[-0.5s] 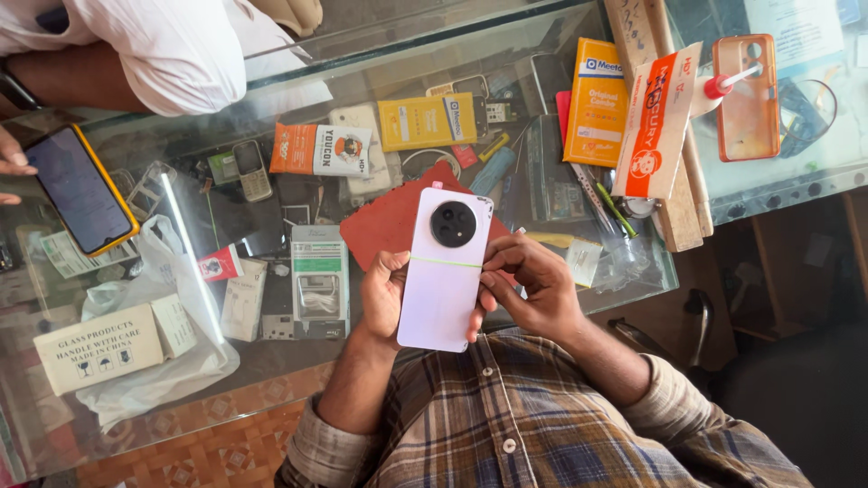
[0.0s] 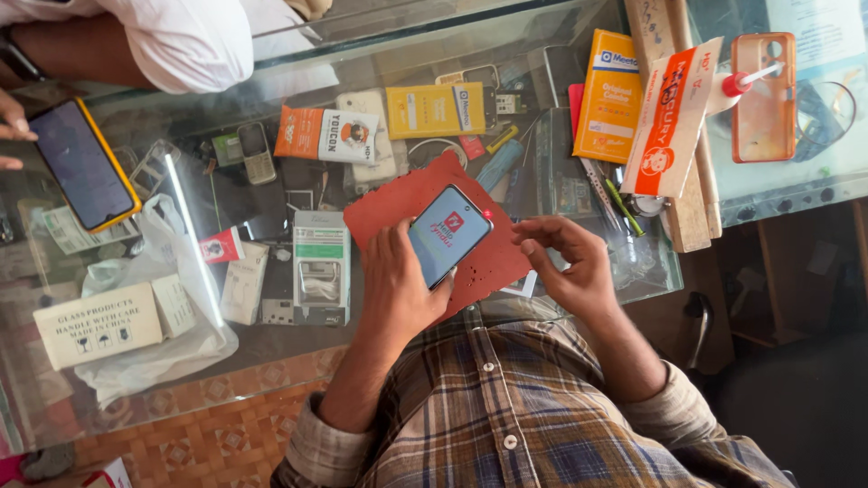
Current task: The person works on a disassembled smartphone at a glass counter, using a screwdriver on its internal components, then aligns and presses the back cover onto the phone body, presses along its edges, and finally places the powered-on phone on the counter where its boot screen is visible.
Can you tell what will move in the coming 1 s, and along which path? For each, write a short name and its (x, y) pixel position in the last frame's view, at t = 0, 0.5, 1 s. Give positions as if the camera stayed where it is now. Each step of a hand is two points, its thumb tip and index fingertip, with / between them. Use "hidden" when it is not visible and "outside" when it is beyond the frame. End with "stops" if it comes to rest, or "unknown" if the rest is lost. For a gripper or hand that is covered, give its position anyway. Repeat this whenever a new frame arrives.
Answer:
lavender smartphone with round camera: (445, 237) (444, 238) (408, 265)
left hand: (448, 272)/(412, 220) (455, 271)/(410, 215) (460, 358)/(439, 307)
right hand: (526, 244)/(522, 226) (496, 261)/(502, 230) (508, 236)/(507, 220)

